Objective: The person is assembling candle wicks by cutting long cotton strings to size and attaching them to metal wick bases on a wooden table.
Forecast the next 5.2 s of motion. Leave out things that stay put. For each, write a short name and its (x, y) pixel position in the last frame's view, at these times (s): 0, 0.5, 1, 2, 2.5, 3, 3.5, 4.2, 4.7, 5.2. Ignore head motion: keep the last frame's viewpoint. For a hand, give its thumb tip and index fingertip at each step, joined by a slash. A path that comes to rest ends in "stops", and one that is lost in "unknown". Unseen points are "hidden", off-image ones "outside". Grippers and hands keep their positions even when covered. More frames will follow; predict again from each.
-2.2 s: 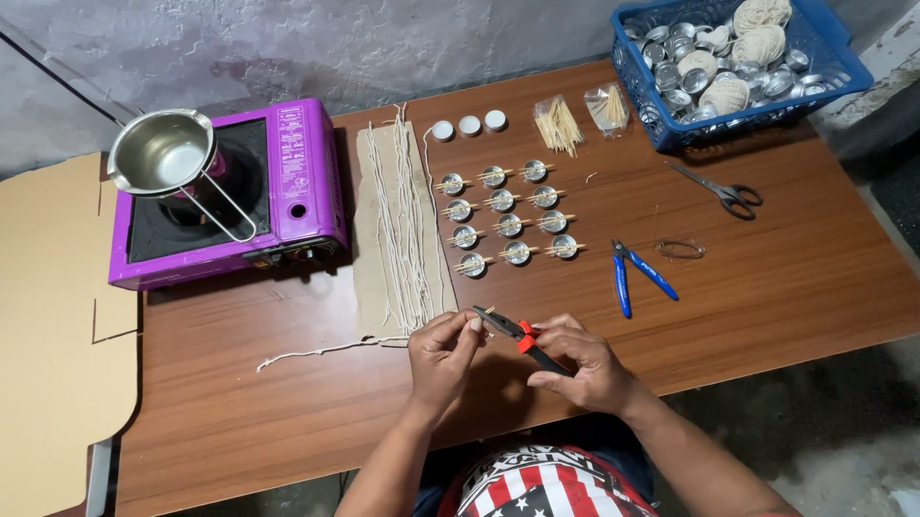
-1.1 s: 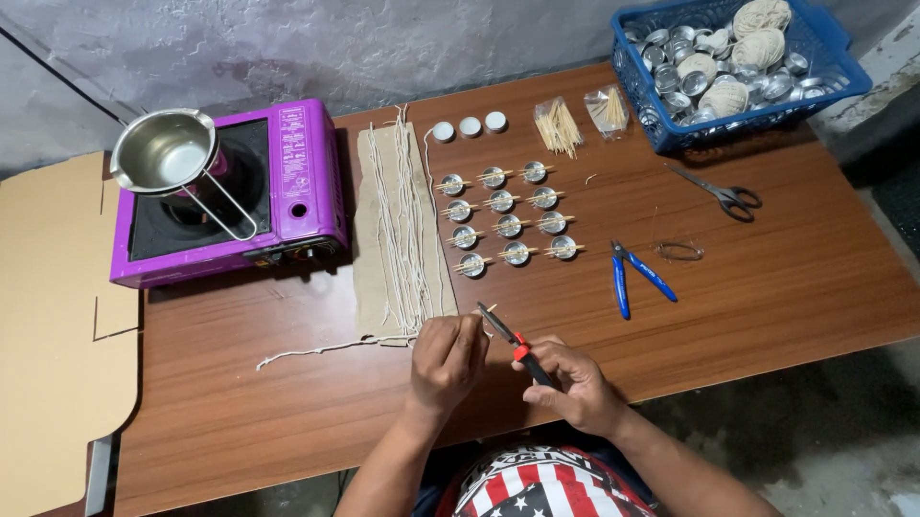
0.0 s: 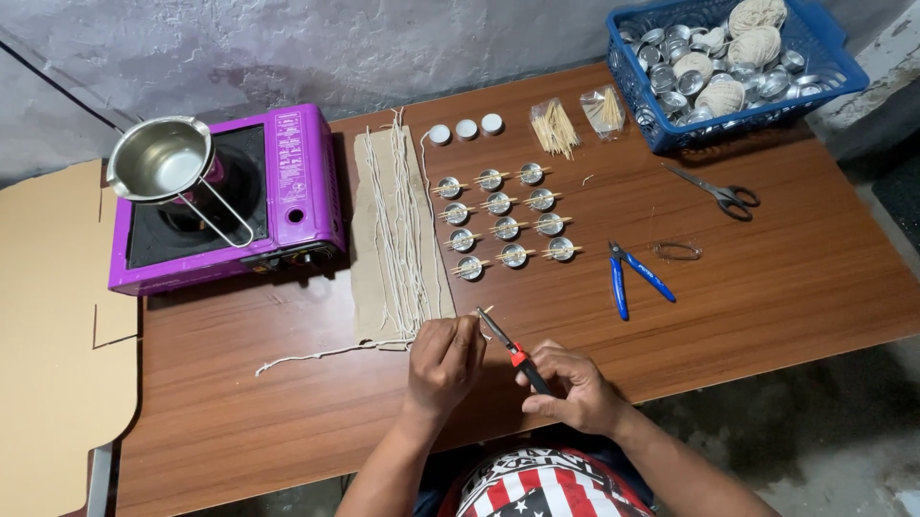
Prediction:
left hand: (474, 321)/(476, 322) (475, 322)/(476, 319) (475, 323)/(476, 320) (474, 323)/(475, 319) (475, 323)/(476, 320) (476, 324)/(477, 319) (476, 325)/(477, 321) (478, 331)/(488, 327) stops
right hand: (523, 405)/(525, 392) (522, 397)/(528, 390) (524, 395)/(529, 388) (527, 394)/(536, 390) (530, 392)/(531, 388) (532, 390)/(534, 390) (531, 396)/(529, 396) (537, 391)/(543, 385) stops

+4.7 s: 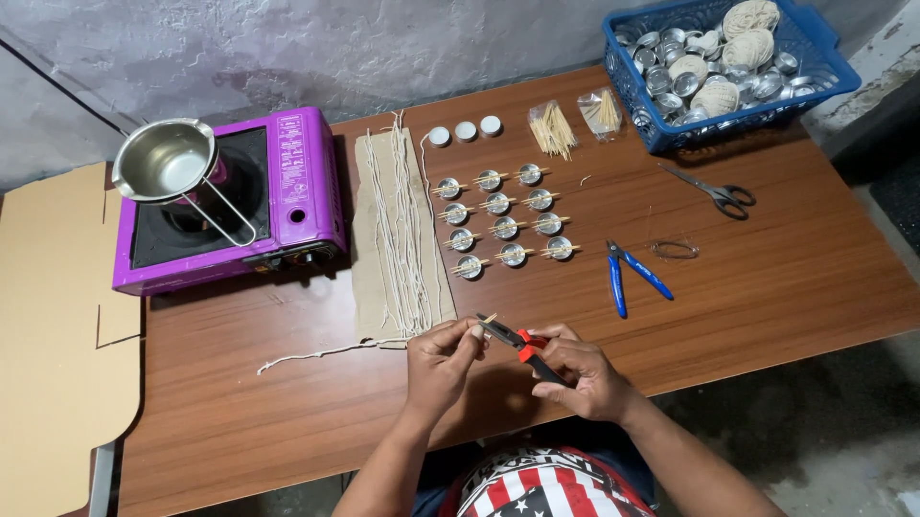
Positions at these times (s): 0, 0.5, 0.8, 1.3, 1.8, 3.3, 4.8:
red and black needle-nose pliers: (528, 346) (529, 344) (526, 349) (530, 344) (537, 349) (687, 215) (683, 217)
left hand: (484, 332)/(492, 331) (482, 329)/(490, 330) (483, 331)/(491, 329) (483, 334)/(491, 331) (480, 345)/(484, 350) (469, 326)/(479, 323) (473, 326)/(473, 326)
right hand: (532, 392)/(542, 383) (535, 392)/(548, 381) (531, 400)/(543, 385) (534, 390)/(538, 378) (545, 392)/(550, 374) (678, 238)/(684, 233) (514, 317)/(510, 315)

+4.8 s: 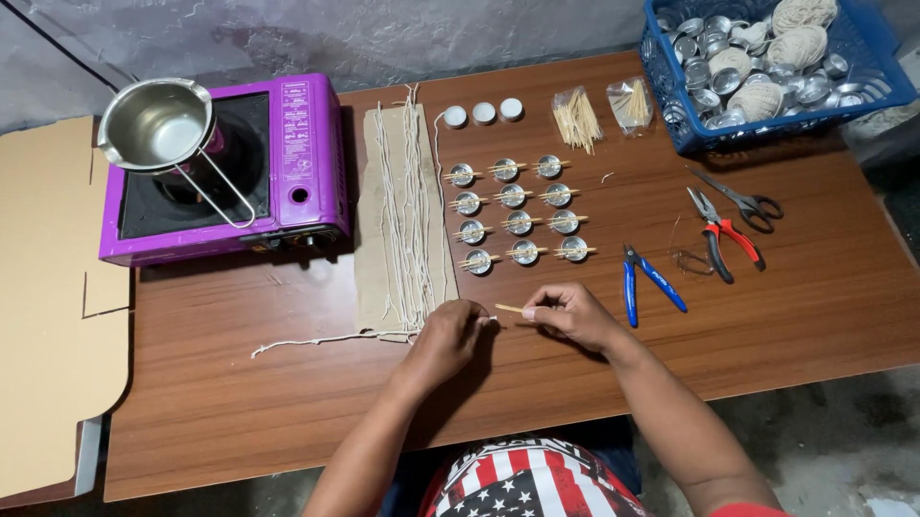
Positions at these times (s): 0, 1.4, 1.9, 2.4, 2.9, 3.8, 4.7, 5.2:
wooden toothpick wick holder: (513, 309) (510, 326) (507, 333) (507, 339) (507, 341) (504, 314) stops
short white wick piece: (489, 319) (500, 326) (504, 333) (506, 339) (507, 341) (511, 316) (500, 317) (500, 318)
left hand: (484, 322)/(484, 322) (498, 328)/(471, 316) (504, 337)/(477, 318) (503, 340)/(474, 319) (504, 343)/(477, 321) (490, 330)/(489, 305) (494, 321)/(495, 317) (495, 321)/(497, 317)
right hand: (529, 316)/(524, 314) (524, 330)/(527, 329) (523, 333)/(525, 334) (521, 339)/(522, 338) (519, 339)/(521, 339) (521, 320)/(517, 316) (512, 319)/(509, 317) (508, 320)/(507, 320)

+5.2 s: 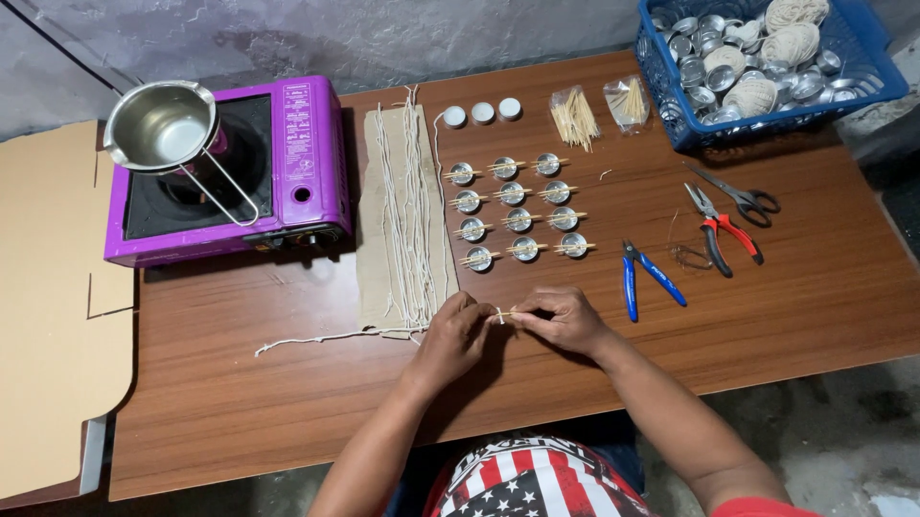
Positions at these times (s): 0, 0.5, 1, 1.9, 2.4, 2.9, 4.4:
wooden toothpick wick holder: (502, 314) (503, 315) (502, 316) (505, 317) (496, 301) (497, 301) (472, 295)
short white wick piece: (500, 316) (501, 317) (501, 316) (505, 317) (493, 303) (493, 302) (467, 295)
left hand: (495, 320)/(497, 316) (498, 321)/(499, 315) (495, 320)/(497, 315) (492, 317)/(493, 317) (478, 312)/(482, 291) (481, 308)/(482, 293) (457, 299)/(460, 295)
right hand: (508, 318)/(507, 318) (509, 318)/(508, 320) (508, 317)/(503, 314) (512, 317)/(506, 315) (714, 104)/(710, 105) (705, 97)/(718, 96) (526, 312)/(523, 278)

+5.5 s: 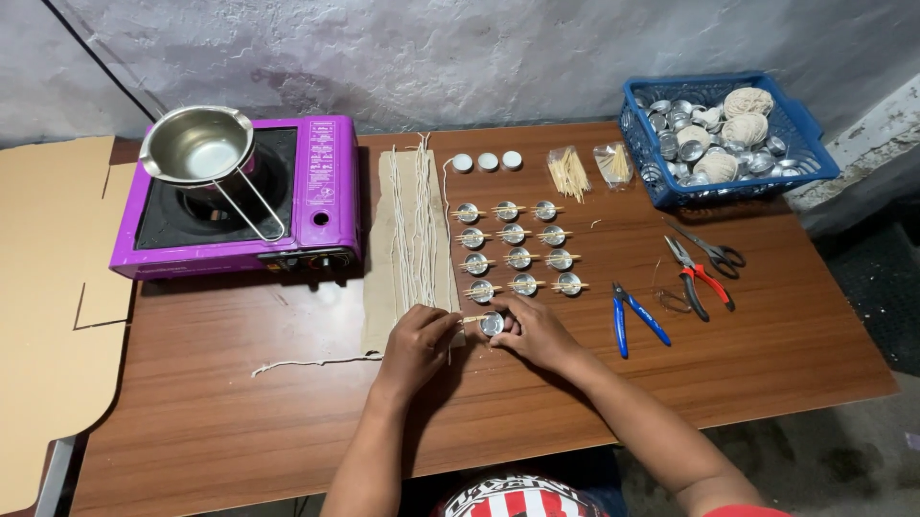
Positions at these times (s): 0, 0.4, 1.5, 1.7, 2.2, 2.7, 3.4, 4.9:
left hand: (456, 324)/(459, 319) (455, 325)/(461, 318) (459, 327)/(463, 318) (460, 327)/(465, 319) (468, 332)/(472, 323) (476, 330)/(479, 323) (474, 327)/(476, 323) (416, 364)/(418, 358)
right hand: (492, 344)/(492, 303) (494, 338)/(495, 297) (482, 337)/(485, 303) (483, 338)/(488, 304) (497, 327)/(494, 316) (508, 321)/(504, 316) (506, 320)/(503, 315) (585, 315)/(576, 309)

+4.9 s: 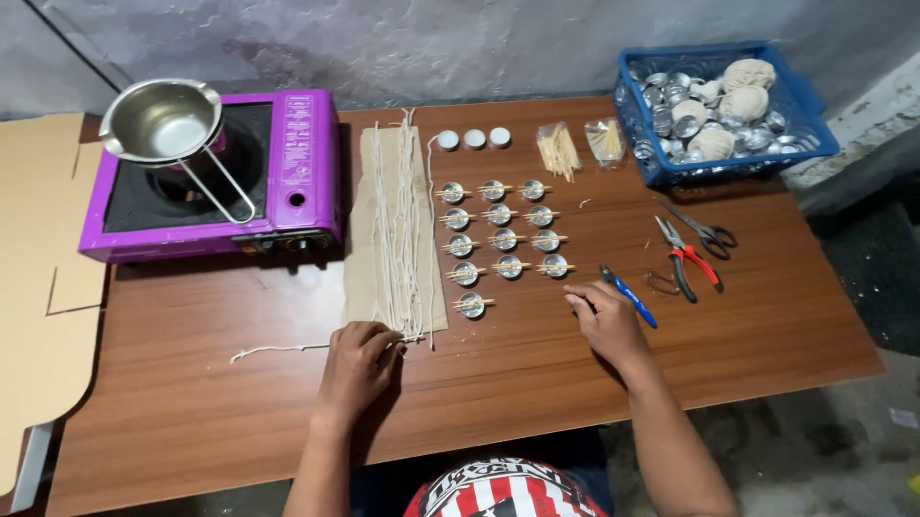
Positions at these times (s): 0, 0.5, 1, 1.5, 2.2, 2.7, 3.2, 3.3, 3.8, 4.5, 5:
black-handled scissors: (701, 233) (701, 233) (703, 227) (715, 214) (513, 378) (482, 387) (475, 387) (475, 387) (476, 386) (505, 375) (685, 246)
long white cotton string: (323, 346) (333, 356) (365, 362) (373, 364) (368, 372) (376, 375) (377, 380) (375, 380) (378, 384) (347, 355) (342, 353)
left hand: (398, 347)/(399, 341) (395, 358)/(400, 348) (440, 362)/(439, 348) (450, 358)/(447, 351) (437, 347)/(437, 341) (442, 357)/(443, 357) (432, 375)/(445, 357) (438, 367)/(443, 362) (446, 362)/(451, 362) (424, 350)/(428, 345) (431, 338)/(437, 340)
right hand: (570, 297)/(561, 290) (711, 274)/(708, 263) (727, 247)/(709, 216) (724, 243)/(729, 221) (523, 408)/(512, 389) (480, 406)/(477, 393) (473, 405)/(471, 390) (472, 406)/(470, 392) (473, 409)/(471, 397) (506, 415)/(502, 383) (698, 277)/(697, 255)

